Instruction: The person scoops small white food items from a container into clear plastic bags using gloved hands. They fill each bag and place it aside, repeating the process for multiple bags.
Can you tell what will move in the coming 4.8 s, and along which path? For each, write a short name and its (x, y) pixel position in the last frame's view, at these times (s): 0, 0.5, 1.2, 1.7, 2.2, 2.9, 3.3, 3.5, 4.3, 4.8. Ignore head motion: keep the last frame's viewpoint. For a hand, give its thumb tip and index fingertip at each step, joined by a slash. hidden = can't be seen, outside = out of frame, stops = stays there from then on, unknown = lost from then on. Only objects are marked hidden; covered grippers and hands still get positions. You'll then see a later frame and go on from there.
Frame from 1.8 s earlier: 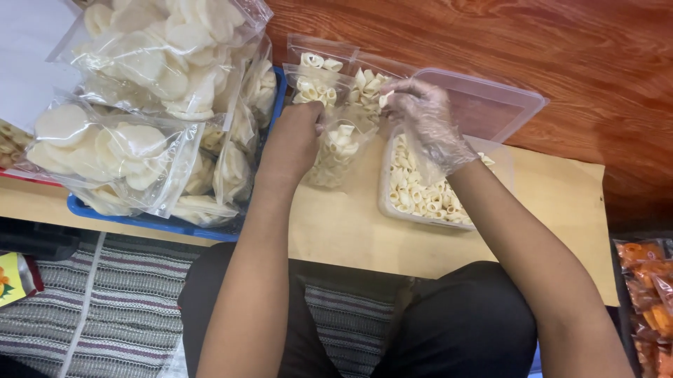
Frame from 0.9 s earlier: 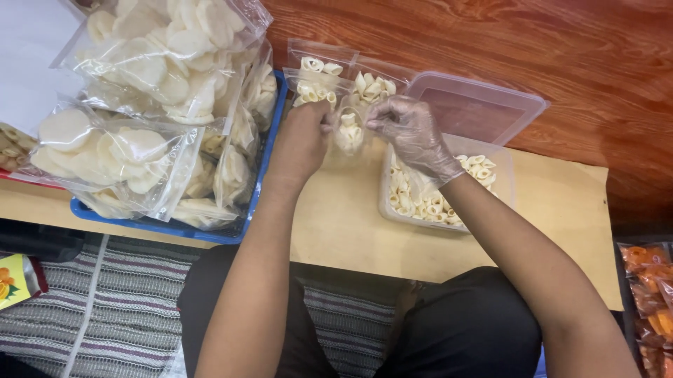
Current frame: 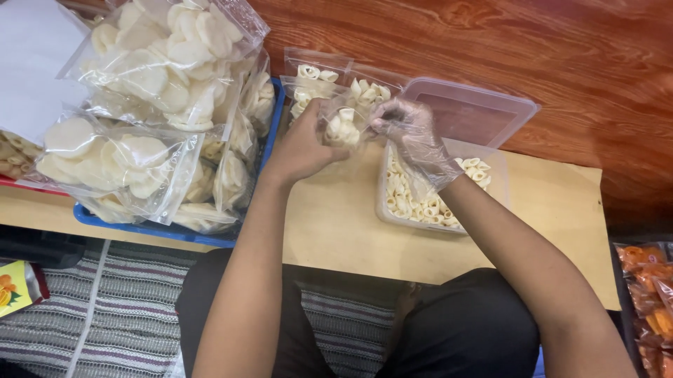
clear zip bag of white ring snacks: (343, 127) (340, 139) (342, 141) stops
left hand: (352, 150)/(338, 111) (359, 165)/(354, 129) (363, 166)/(359, 132) (360, 163)/(355, 131) (364, 165)/(362, 130) (357, 164)/(355, 130) (363, 165)/(360, 130) (357, 164)/(356, 132) (361, 163)/(359, 130) (363, 164)/(361, 131)
right hand: (365, 124)/(368, 116) (366, 121)/(353, 106) (351, 124)/(351, 100) (343, 137)/(343, 106) (342, 147)/(339, 131) (357, 133)/(354, 126) (354, 137)/(354, 112) (364, 128)/(354, 111) (351, 139)/(353, 125) (346, 134)/(350, 111)

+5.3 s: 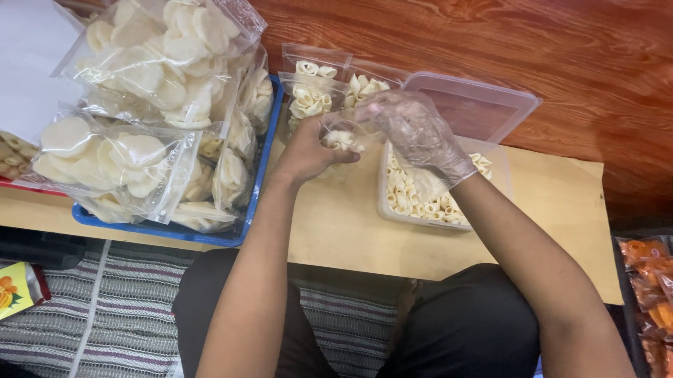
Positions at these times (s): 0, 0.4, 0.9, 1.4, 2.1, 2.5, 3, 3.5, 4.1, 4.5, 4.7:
clear zip bag of white ring snacks: (341, 140) (358, 139) (382, 139) (382, 140) (388, 136) (384, 140) (376, 144) (374, 140) (379, 140) (392, 160) (392, 160)
left hand: (360, 159)/(355, 125) (374, 161)/(372, 127) (393, 160)/(392, 129) (395, 161)/(396, 130) (410, 153)/(404, 123) (409, 145)/(401, 112) (403, 124)/(397, 112) (401, 138)/(395, 112) (398, 156)/(399, 123) (406, 184)/(406, 144) (404, 182)/(407, 138)
right hand: (374, 102)/(362, 101) (410, 130)/(408, 123) (430, 184)/(426, 175) (438, 138)/(444, 118) (410, 120)/(406, 117) (410, 124)/(418, 90) (398, 124)/(403, 113) (403, 122)/(408, 111) (405, 142)/(399, 130) (415, 155)/(413, 151) (421, 154)/(420, 149)

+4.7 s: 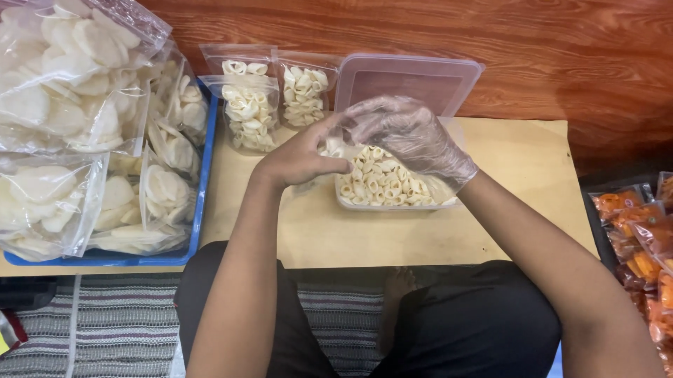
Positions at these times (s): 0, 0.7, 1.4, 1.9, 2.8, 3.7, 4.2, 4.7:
clear zip bag of white ring snacks: (330, 151) (333, 145) (337, 146) (345, 148) (344, 148) (341, 146) (342, 150) (342, 152)
left hand: (347, 172)/(347, 126) (354, 172)/(333, 123) (355, 172)/(329, 125) (362, 175)/(340, 123) (370, 175)/(344, 126) (365, 173)/(340, 125) (361, 172)/(350, 124) (349, 177)/(349, 127)
right hand: (355, 141)/(352, 136) (365, 165)/(361, 142) (381, 161)/(382, 153) (386, 138)/(383, 120) (352, 140)/(351, 131) (350, 151)/(344, 143) (339, 167)/(335, 153) (347, 149)/(346, 141)

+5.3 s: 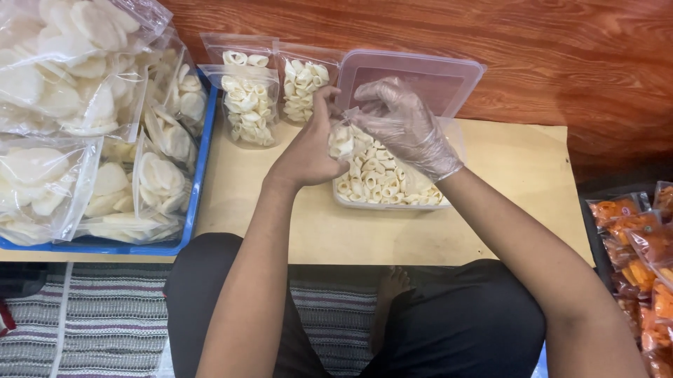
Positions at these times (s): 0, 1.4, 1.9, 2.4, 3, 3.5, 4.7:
clear zip bag of white ring snacks: (341, 140) (327, 127) (328, 127) (329, 127) (326, 126) (324, 125) (300, 153)
left hand: (343, 166)/(339, 96) (351, 143)/(351, 113) (349, 143)/(350, 111) (352, 146)/(350, 116) (353, 147)/(348, 117) (353, 144)/(349, 112) (323, 158)/(324, 124)
right hand: (349, 120)/(353, 100) (343, 118)/(336, 120) (342, 130)/(330, 135) (345, 122)/(339, 114) (343, 125)/(330, 127) (351, 117)/(335, 119) (317, 145)/(309, 130)

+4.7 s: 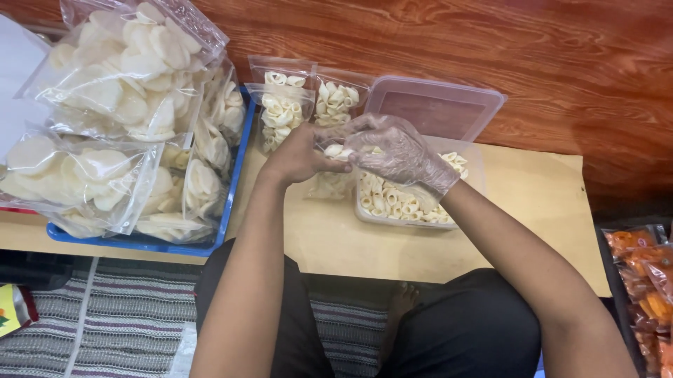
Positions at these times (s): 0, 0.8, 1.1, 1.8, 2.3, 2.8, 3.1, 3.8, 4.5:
left hand: (355, 172)/(357, 141) (345, 170)/(345, 143) (350, 171)/(349, 145) (351, 172)/(348, 143) (349, 171)/(350, 145) (348, 169)/(350, 145) (346, 170)/(351, 137) (349, 156)/(349, 132) (353, 162)/(352, 133)
right hand: (348, 160)/(342, 145) (348, 157)/(343, 148) (346, 164)/(337, 153) (347, 164)/(340, 154) (344, 160)/(333, 151) (345, 163)/(339, 145) (345, 163)/(338, 139) (350, 152)/(351, 126) (356, 153)/(338, 129)

